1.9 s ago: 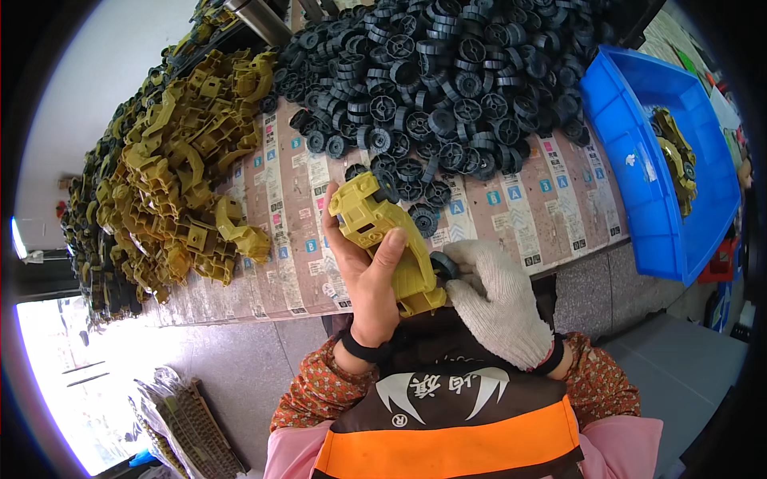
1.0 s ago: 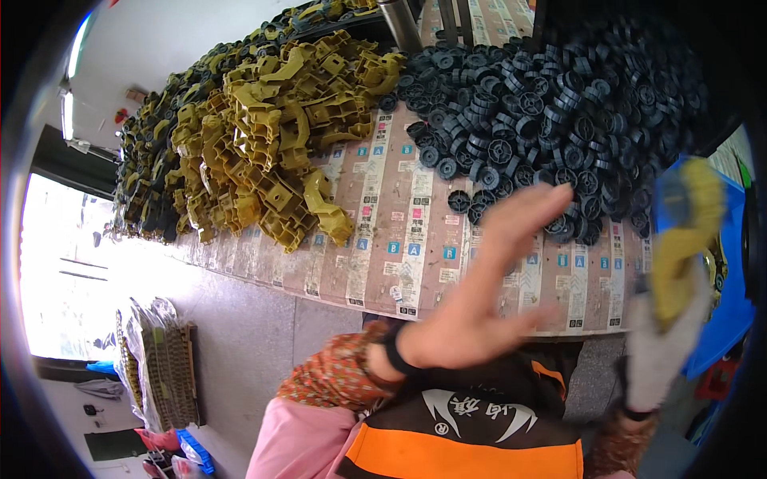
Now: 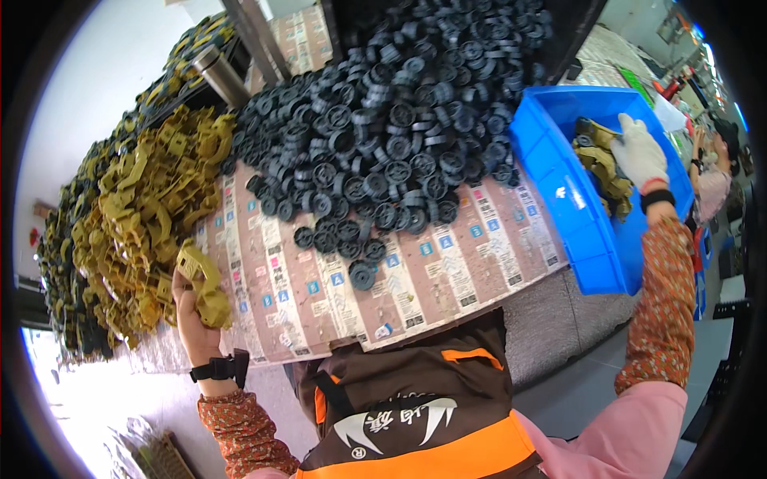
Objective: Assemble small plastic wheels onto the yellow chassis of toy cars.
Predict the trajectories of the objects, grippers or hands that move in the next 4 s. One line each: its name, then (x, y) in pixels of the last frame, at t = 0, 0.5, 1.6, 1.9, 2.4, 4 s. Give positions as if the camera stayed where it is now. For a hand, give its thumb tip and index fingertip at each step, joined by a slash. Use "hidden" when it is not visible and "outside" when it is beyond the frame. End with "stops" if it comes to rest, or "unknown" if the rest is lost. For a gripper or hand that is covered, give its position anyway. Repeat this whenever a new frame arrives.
yellow toy car chassis: (204, 285) (324, 290) (357, 318) (368, 320) (385, 317) (354, 274)
dark gray plastic wheel: hidden hidden (414, 272) (390, 276) hidden hidden
left hand: (192, 286)/(185, 262) (304, 278)/(321, 253) (330, 290)/(354, 279) (363, 300)/(354, 263) (398, 312)/(368, 265) (350, 263)/(374, 254)
right hand: (617, 140)/(623, 119) (438, 221)/(432, 207) (423, 286)/(419, 259) (397, 290)/(387, 260) (410, 310)/(402, 270) (424, 296)/(426, 285)

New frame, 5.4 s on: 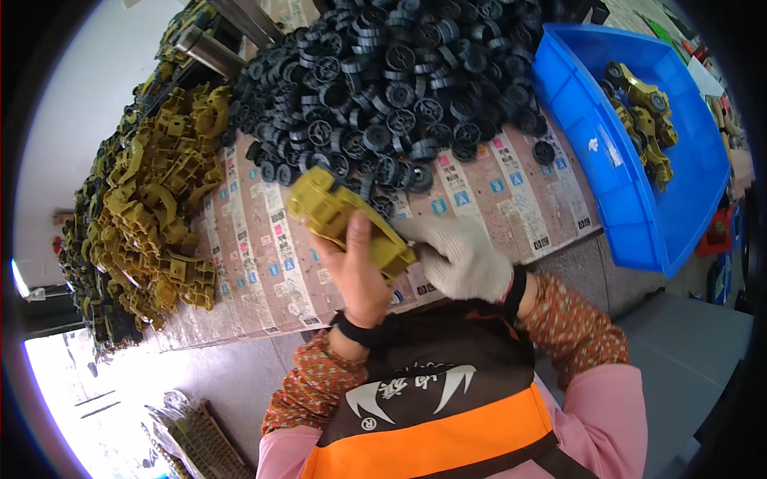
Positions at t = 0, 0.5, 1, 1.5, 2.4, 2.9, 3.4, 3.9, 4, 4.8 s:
yellow toy car chassis: (350, 224) (353, 216) (695, 184) (649, 152) (657, 167) stops
left hand: (356, 215)/(328, 200) (345, 216)/(331, 183) (498, 263)/(496, 195) (489, 286)/(510, 262) (486, 259)/(519, 228) (477, 269)/(508, 233) (474, 276)/(492, 233) (418, 252)/(417, 194) (414, 252)/(412, 190) (498, 221)/(503, 188)
right hand: (423, 247)/(403, 228) (396, 287)/(419, 208) (696, 235)/(711, 235) (666, 188)/(678, 158) (562, 377)/(565, 372) (572, 295)/(575, 294) (558, 327)/(557, 327) (602, 352)/(596, 351) (606, 352)/(600, 351) (632, 330)/(624, 334)

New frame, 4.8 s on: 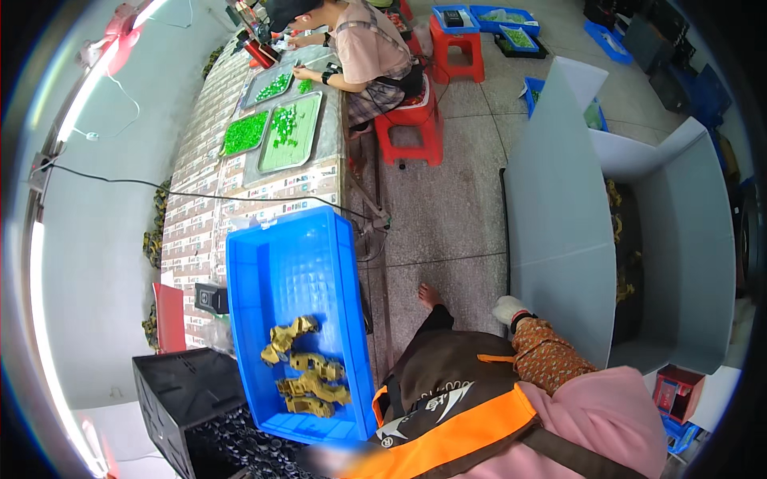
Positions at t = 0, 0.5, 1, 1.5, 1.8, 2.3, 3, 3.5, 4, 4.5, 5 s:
dark gray plastic wheel: (401, 165) (401, 165) (401, 165) (401, 165) (401, 165) hidden hidden hidden (391, 325) (342, 436) (305, 457)
dark gray plastic wheel: hidden hidden (384, 227) (384, 227) (392, 232) (406, 239) (456, 249) hidden hidden hidden hidden
left hand: (355, 428)/(340, 418) (370, 380)/(364, 361) (415, 235)/(416, 237) (394, 237)/(378, 235) (399, 242)/(389, 234) (408, 248)/(401, 243) (463, 251)/(457, 254) (473, 240)/(454, 224) (396, 410)/(390, 402) (464, 471)/(464, 471) outside
right hand: (496, 305)/(500, 308) (479, 246)/(482, 248) (463, 216)/(466, 218) (433, 188)/(426, 182) (416, 175)/(409, 168) (423, 185)/(418, 182) (462, 238)/(456, 242) (449, 232)/(448, 237) (394, 311)/(394, 316) (340, 414)/(343, 415) (299, 447)/(301, 443)

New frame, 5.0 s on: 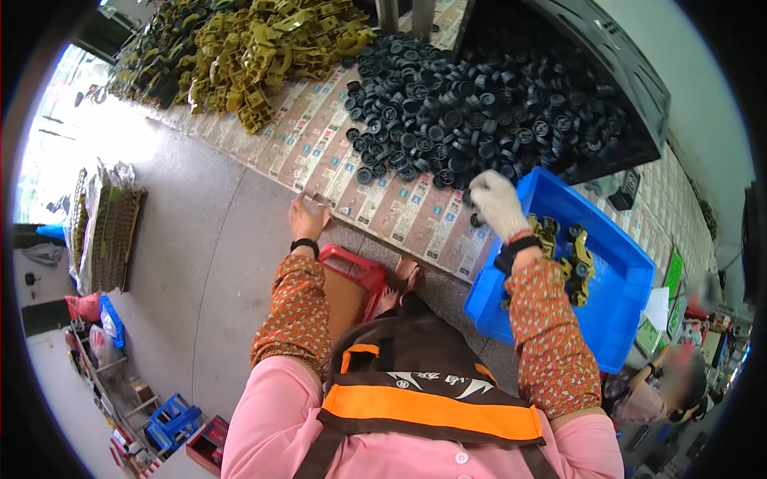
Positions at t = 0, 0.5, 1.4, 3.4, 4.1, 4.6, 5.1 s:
yellow toy car chassis: (537, 291) (537, 291) (536, 297) (449, 231) (436, 223) (431, 213) (356, 191)
left hand: (319, 206)/(299, 190) (321, 178)/(308, 184) (327, 178)/(292, 194) unknown
right hand: (477, 188)/(474, 187) (561, 242)/(558, 234) (553, 298)/(547, 277) (456, 241)/(448, 241) (441, 235)/(436, 233) (439, 226)/(431, 222) (365, 215)/(371, 202)

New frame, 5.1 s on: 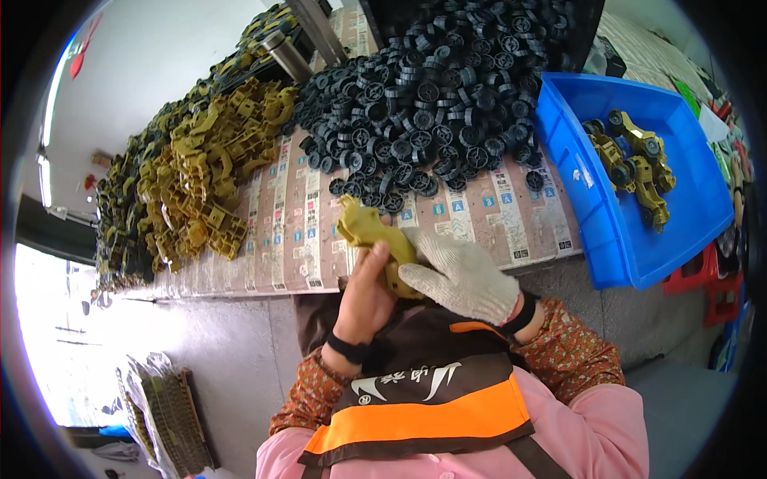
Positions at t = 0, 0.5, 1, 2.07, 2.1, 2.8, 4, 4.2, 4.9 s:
yellow toy car chassis: (381, 243) (379, 242) (401, 241) (409, 250) (409, 251) (397, 258) (362, 230) (368, 225) (370, 220)
dark gray plastic wheel: hidden hidden (469, 226) hidden hidden (416, 220) hidden hidden (373, 182)
left hand: (381, 246)/(393, 223) (371, 229)/(390, 225) (373, 218)/(406, 217) (420, 244)/(391, 201) (419, 246)/(392, 202) (404, 249)/(383, 211) (363, 217)/(355, 201) (375, 213)/(357, 196) (388, 218)/(337, 190)
right hand: (413, 263)/(409, 244) (458, 170)/(457, 165) (479, 228)/(481, 213) (434, 250)/(430, 218) (436, 251)/(430, 218) (423, 232)/(419, 212) (412, 242)/(418, 227) (415, 254)/(416, 233) (424, 254)/(420, 231)

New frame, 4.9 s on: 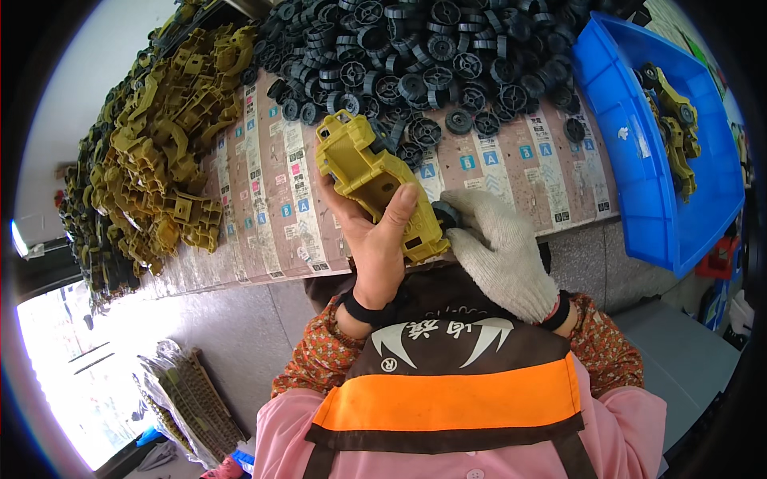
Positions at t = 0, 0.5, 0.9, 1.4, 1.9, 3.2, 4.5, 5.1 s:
yellow toy car chassis: (381, 186) (382, 203) (687, 100) (693, 148) hidden hidden hidden hidden
yellow toy car chassis: hidden hidden hidden hidden hidden hidden (312, 193) (392, 245)
dark gray plastic wheel: hidden hidden hidden hidden hidden (500, 172) (452, 178) (417, 191)
left hand: (413, 189)/(332, 152) (424, 202)/(342, 161) (586, 237)/(541, 65) (362, 174)/(368, 147) (178, 160)/(149, 160) (272, 123)/(257, 110) (270, 184)/(326, 161) (391, 230)/(392, 203)
right hand: (460, 231)/(453, 200) (463, 262)/(463, 217) (683, 171)/(707, 157) (705, 181)/(717, 164) (572, 141)/(575, 126) (502, 176)/(496, 150) (456, 194)/(450, 159) (428, 203)/(409, 171)

